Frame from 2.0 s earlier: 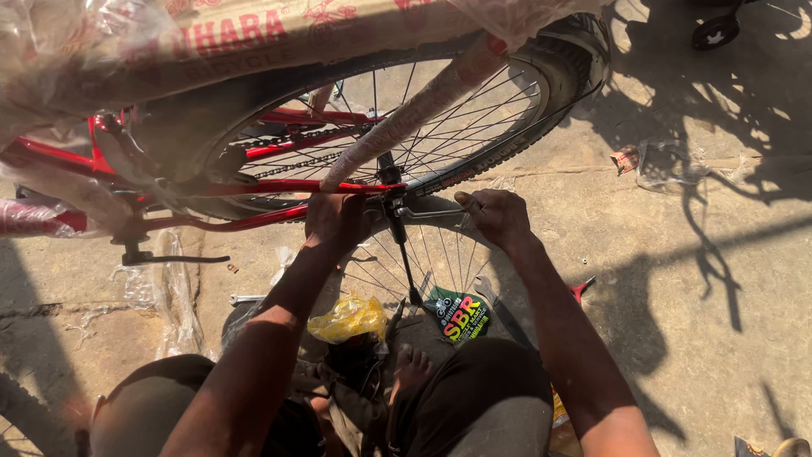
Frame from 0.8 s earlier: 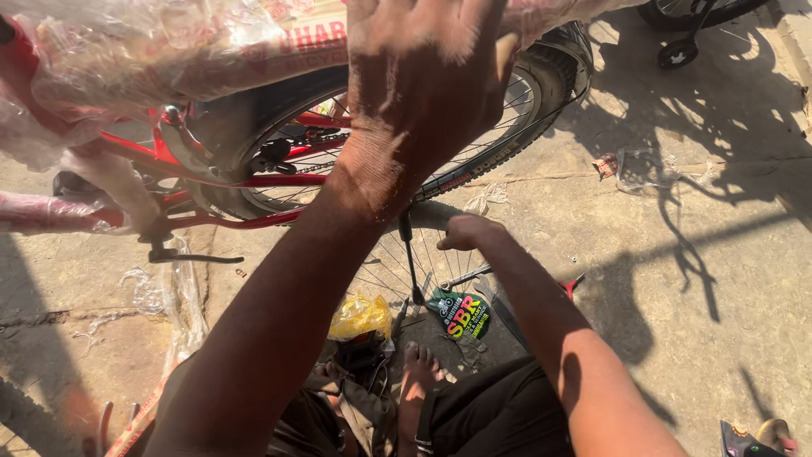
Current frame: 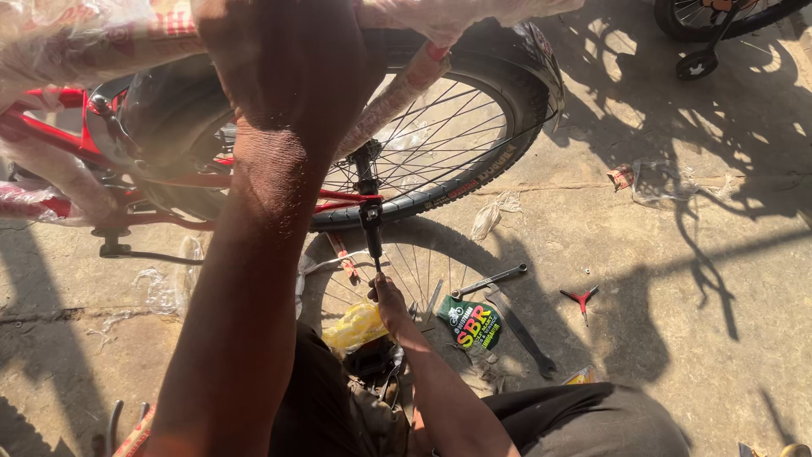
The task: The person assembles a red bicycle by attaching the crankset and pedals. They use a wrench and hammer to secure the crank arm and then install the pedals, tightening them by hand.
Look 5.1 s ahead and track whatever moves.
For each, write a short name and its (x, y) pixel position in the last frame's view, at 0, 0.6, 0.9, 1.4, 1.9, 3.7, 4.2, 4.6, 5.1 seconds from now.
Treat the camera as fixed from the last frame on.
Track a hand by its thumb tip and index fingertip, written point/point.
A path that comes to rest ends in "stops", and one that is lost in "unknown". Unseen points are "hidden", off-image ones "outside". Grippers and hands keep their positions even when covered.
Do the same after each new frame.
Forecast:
red bicycle in plastic wrapping: (203, 114) (218, 137) (216, 117) (183, 138) (198, 177) (299, 141) (185, 171) (200, 159) (220, 139)
left hand: (348, 20)/outside outside outside (344, 31)/outside (374, 111)/(345, 113) (369, 95)/(289, 42) outside unknown
right hand: (379, 274)/(369, 286) (384, 282)/(376, 304) (386, 282)/(382, 311) (396, 276)/(399, 287) (420, 235)/(423, 237) (420, 214)/(424, 209) (305, 97)/(316, 58) (362, 62)/(359, 51) (346, 4)/outside

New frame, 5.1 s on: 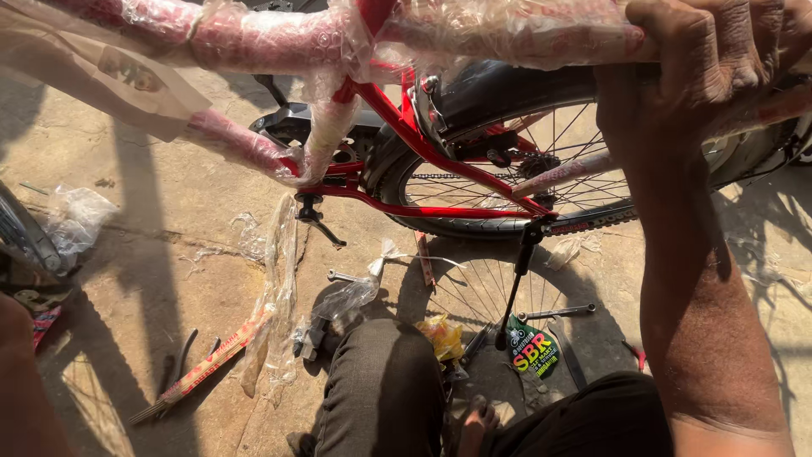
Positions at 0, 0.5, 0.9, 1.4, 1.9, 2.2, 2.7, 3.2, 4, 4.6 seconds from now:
red bicycle in plastic wrapping: (425, 121) (467, 119) (458, 169) (460, 149) stops
left hand: (7, 247)/(25, 256) (166, 230)/(155, 246) (247, 183)/(231, 174) (452, 222)/(441, 208) (478, 205)/(476, 210) (480, 207)/(476, 211) (486, 212)/(478, 218) (477, 214)/(470, 216) (468, 205)/(463, 199) (505, 185)/(488, 144)
right hand: (618, 45)/(640, 28) (655, 42)/(670, 42) (659, 149)/(747, 128) (562, 190)/(576, 182) (542, 185)/(519, 189) (547, 171)/(513, 180) (547, 179)/(512, 180) (557, 175)/(510, 187) (546, 174)/(503, 191) (543, 171)/(500, 185)

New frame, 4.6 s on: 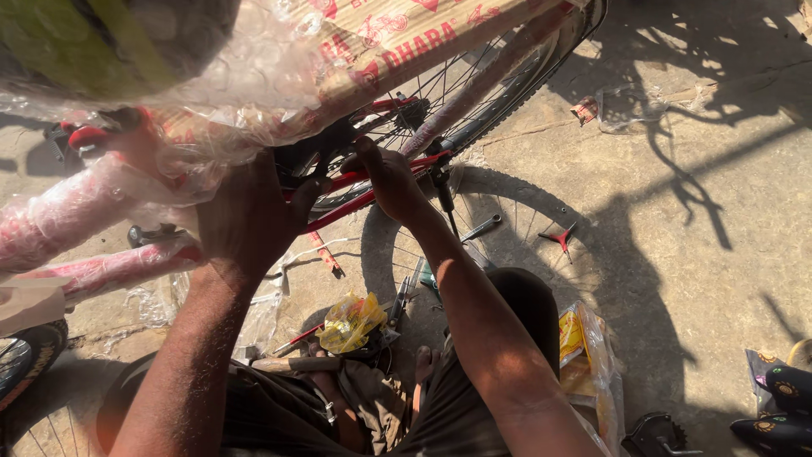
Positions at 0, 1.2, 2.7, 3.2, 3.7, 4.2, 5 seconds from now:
heavy steel hammer: (292, 364) (292, 364) (292, 364) (292, 364) (249, 364) (316, 329) (436, 266)
left hand: (319, 182)/(277, 152) (343, 213)/(317, 193) (332, 235)/(323, 215) (185, 300)/(178, 276) (144, 321)/(131, 299) (332, 276)/(325, 270) (401, 276)/(391, 267)
right hand: (366, 139)/(347, 168) (371, 131)/(354, 150) (348, 232)/(346, 220) (236, 303)/(239, 278) (292, 364)/(291, 349) (338, 336)/(337, 300) (472, 291)/(474, 266)

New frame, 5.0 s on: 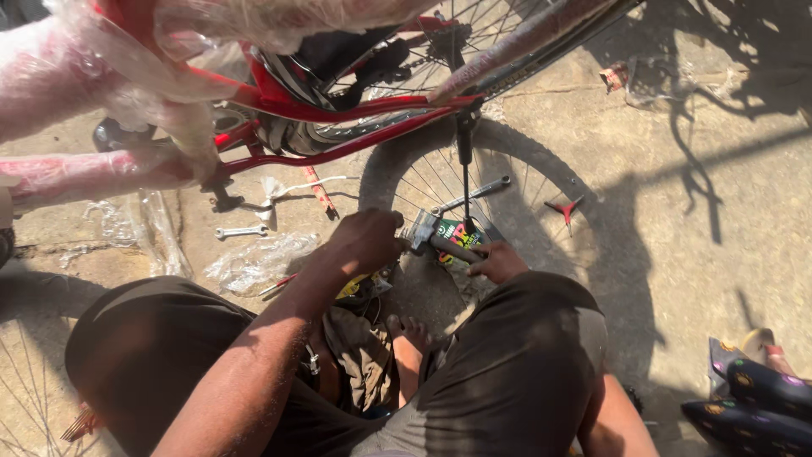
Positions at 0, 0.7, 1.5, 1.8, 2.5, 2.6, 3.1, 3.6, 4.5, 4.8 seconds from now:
heavy steel hammer: (439, 241) (446, 262) hidden hidden (558, 147) (459, 190) (344, 194) (339, 199) (323, 140) (317, 257)
large dark open-end wrench: (488, 228) (486, 239) (380, 210) (363, 163) (385, 140) (381, 139) (391, 141) (404, 140) (418, 151) (415, 150)
left hand: (406, 246)/(395, 234) (418, 228)/(411, 225) (419, 220)/(424, 240) (412, 178)/(433, 198) (431, 154)/(457, 166) (437, 160)/(459, 171) (494, 195)/(501, 206) (490, 183)/(496, 189) (505, 186)/(503, 185) (468, 201)/(467, 198)
right hand: (466, 272)/(472, 247) (490, 271)/(501, 258) (426, 263)/(429, 254) (453, 261)/(454, 253) (557, 206)/(576, 157) (506, 232)/(517, 166) (432, 241)/(415, 168) (417, 234)/(407, 169) (420, 215)/(378, 180) (410, 256)/(383, 235)

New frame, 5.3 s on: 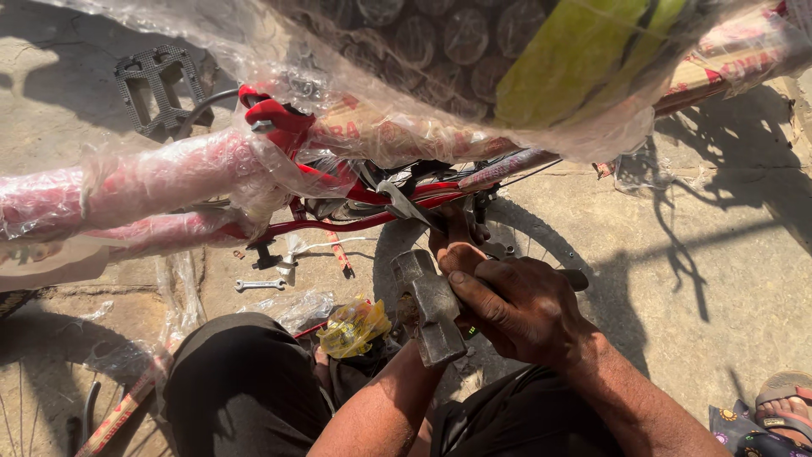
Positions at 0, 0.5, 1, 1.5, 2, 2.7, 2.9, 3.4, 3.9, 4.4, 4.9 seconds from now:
heavy steel hammer: (431, 305) (436, 303) (401, 270) (541, 239) (502, 305) stops
large dark open-end wrench: (414, 209) (417, 208) (418, 209) (444, 245) hidden hidden hidden (428, 295) stops
left hand: (475, 250)/(468, 246) (477, 254)/(467, 246) (493, 252)/(492, 233) (461, 239)/(460, 263) (430, 236)/(410, 229) (415, 189)/(403, 177) (419, 187)/(406, 179) (442, 171)/(423, 174) (450, 162)/(432, 169) (422, 228)/(401, 218) (430, 259)/(406, 224)
right hand: (457, 319)/(456, 279) (457, 316)/(460, 271) (446, 289)/(420, 259) (538, 270)/(551, 240) (497, 330)/(511, 315) (492, 325)/(500, 314) (491, 321)/(497, 311) (486, 317)/(488, 311) (580, 282)/(576, 274) (422, 277)/(421, 263) (334, 309)/(336, 296)

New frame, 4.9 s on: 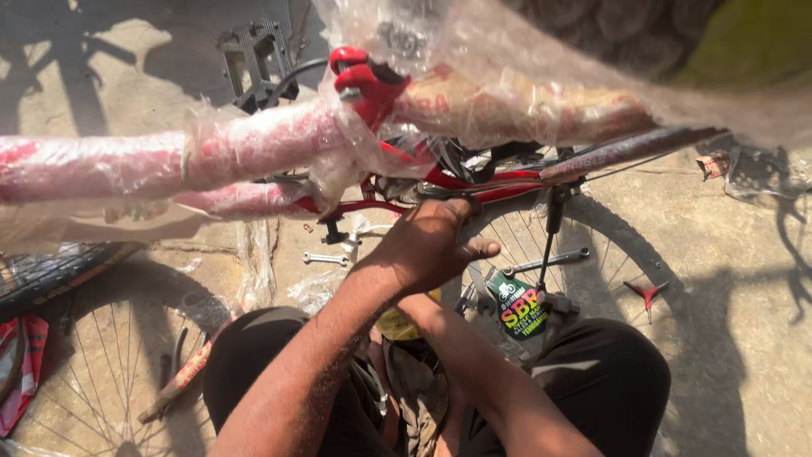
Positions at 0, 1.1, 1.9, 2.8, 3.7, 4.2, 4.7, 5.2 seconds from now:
small silver spanner: (325, 259) hidden (533, 148) (527, 147) (544, 126) (493, 154) (485, 149) (497, 162)
small clear plastic bag: (313, 292) (438, 345) (476, 329) stops
left hand: (502, 249)/(477, 212) (506, 212)/(495, 193) (496, 160)/(474, 153) (493, 159)/(484, 151) (469, 170)/(491, 147) (424, 158)/(472, 144) (432, 143)/(473, 135) (433, 147)/(469, 146)
right hand: (391, 296)/(393, 284) (423, 331)/(433, 303) (544, 174)/(547, 153) (543, 164)/(547, 149) (551, 147)/(535, 147) (502, 178)/(493, 166) (491, 173)/(481, 179) (512, 173)/(530, 177)

